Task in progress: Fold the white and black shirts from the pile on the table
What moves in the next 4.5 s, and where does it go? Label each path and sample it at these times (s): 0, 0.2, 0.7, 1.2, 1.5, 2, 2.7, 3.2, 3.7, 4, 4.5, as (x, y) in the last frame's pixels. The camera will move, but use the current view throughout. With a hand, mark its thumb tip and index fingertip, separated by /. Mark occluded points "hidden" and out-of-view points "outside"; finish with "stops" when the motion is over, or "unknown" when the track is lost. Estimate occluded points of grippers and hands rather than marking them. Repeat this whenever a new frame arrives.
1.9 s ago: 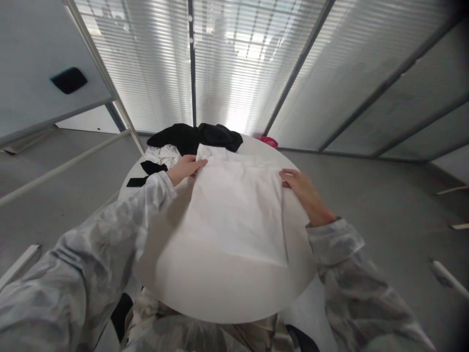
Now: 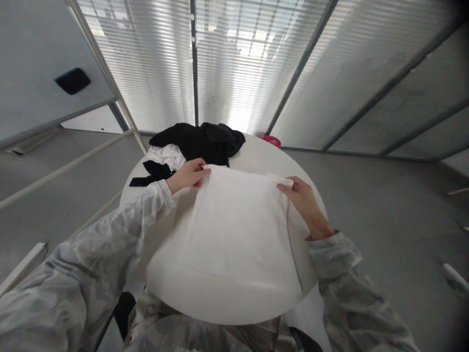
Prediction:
white shirt: (240, 223) (242, 214) (240, 212) (240, 214) (239, 212) (240, 211) (240, 210) (240, 211) (243, 214) stops
left hand: (213, 172)/(206, 171) (210, 164)/(207, 163) (205, 159)/(205, 159) (221, 222)/(232, 197) (211, 255)/(233, 215) (246, 261)/(267, 250) (274, 277)/(293, 260) (277, 320)/(310, 313) (236, 208)/(244, 191) (225, 192)/(225, 174) (221, 192)/(222, 173)
right hand: (278, 185)/(281, 183) (274, 176)/(279, 174) (273, 179)/(278, 172) (252, 201)/(250, 184) (248, 212)/(247, 189) (249, 194)/(246, 177) (253, 186)/(249, 174) (256, 185)/(250, 175) (254, 186)/(253, 171) (261, 182)/(266, 169) (254, 191)/(255, 174)

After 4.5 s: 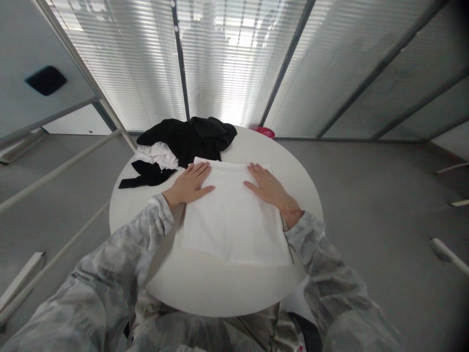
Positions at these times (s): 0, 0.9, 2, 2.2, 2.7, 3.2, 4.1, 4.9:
left hand: (212, 187)/(212, 168) (196, 172)/(187, 177) (198, 171)/(192, 174) (196, 169)/(190, 172) (189, 164)/(189, 168) (196, 174)/(187, 178) (194, 181)/(182, 187) (194, 187)/(182, 192)
right hand: (245, 183)/(246, 167) (266, 173)/(270, 163) (271, 172)/(271, 177) (270, 172)/(272, 175) (271, 172)/(273, 173) (266, 174)/(271, 171) (266, 181)/(274, 175) (267, 187)/(276, 181)

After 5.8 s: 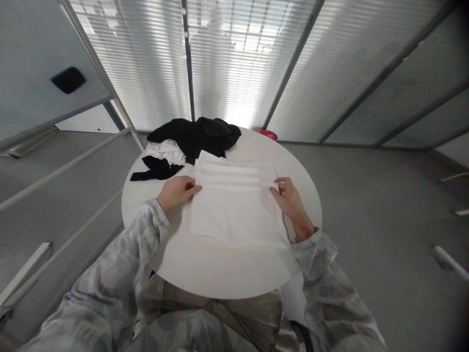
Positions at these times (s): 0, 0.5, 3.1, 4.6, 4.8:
white shirt: (238, 200) (239, 200) (252, 124) (245, 206) (245, 205)
left hand: (202, 187)/(192, 192) (204, 192)/(191, 195) (215, 95)/(212, 100) (218, 179)/(212, 176) (223, 174)/(216, 173)
right hand: (272, 189)/(276, 183) (273, 193)/(276, 187) (305, 108)/(322, 93) (280, 205)/(279, 192) (281, 201)/(287, 191)

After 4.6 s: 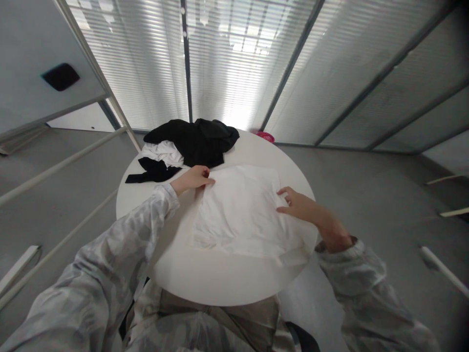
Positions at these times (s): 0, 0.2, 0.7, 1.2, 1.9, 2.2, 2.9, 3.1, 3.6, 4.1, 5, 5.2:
left hand: (217, 182)/(211, 179) (222, 178)/(215, 176) (231, 168)/(223, 173) (241, 181)/(235, 175) (247, 167)/(237, 171) (250, 174)/(240, 174) (231, 165)/(230, 163) (228, 164)/(223, 165) (230, 172)/(222, 167) (220, 165)/(218, 154) (223, 238)/(238, 204) (220, 246)/(240, 214)
right hand: (279, 209)/(277, 196) (279, 205)/(286, 196) (263, 187)/(264, 175) (263, 187)/(264, 176) (263, 187)/(264, 176) (263, 187)/(263, 176) (261, 189)/(262, 178) (262, 188)/(263, 177) (264, 187)/(264, 176) (264, 188)/(264, 176) (262, 187)/(267, 173) (262, 187)/(268, 173)

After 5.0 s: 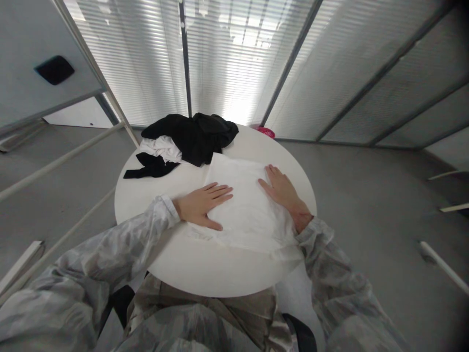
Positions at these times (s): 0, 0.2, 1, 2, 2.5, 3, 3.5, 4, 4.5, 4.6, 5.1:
left hand: (220, 231)/(235, 197) (217, 239)/(237, 207) (226, 206)/(222, 204) (222, 244)/(226, 215) (220, 232)/(217, 231) (222, 238)/(219, 234) (224, 241)/(219, 236) (232, 201)/(230, 199) (228, 177)/(223, 162) (226, 174)/(221, 160) (220, 158)/(218, 158)
right hand: (260, 181)/(266, 167) (260, 181)/(266, 167) (262, 180)/(265, 168) (262, 180)/(265, 167) (263, 180)/(265, 168) (267, 227)/(265, 225) (283, 246)/(278, 247) (272, 222)/(270, 223) (255, 186)/(257, 169) (259, 183)/(262, 167) (270, 167)/(272, 167)

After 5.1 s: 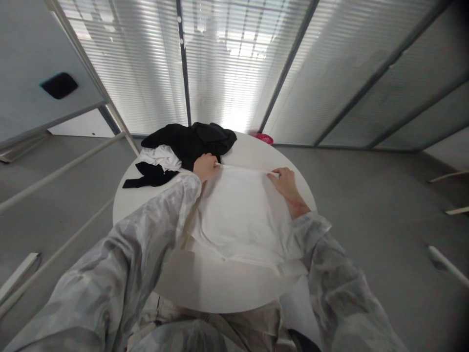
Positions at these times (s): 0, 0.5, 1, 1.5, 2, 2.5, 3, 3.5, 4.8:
left hand: (218, 165)/(217, 165) (217, 165)/(213, 165) (222, 171)/(222, 163) (220, 183)/(225, 178) (217, 182)/(221, 177) stops
right hand: (268, 173)/(271, 173) (273, 175)/(274, 170) (267, 172)/(268, 162) (228, 204)/(225, 195) (197, 227)/(197, 226) (194, 229)/(192, 225) (204, 219)/(198, 221) (192, 232)/(192, 225) (203, 212)/(194, 215)

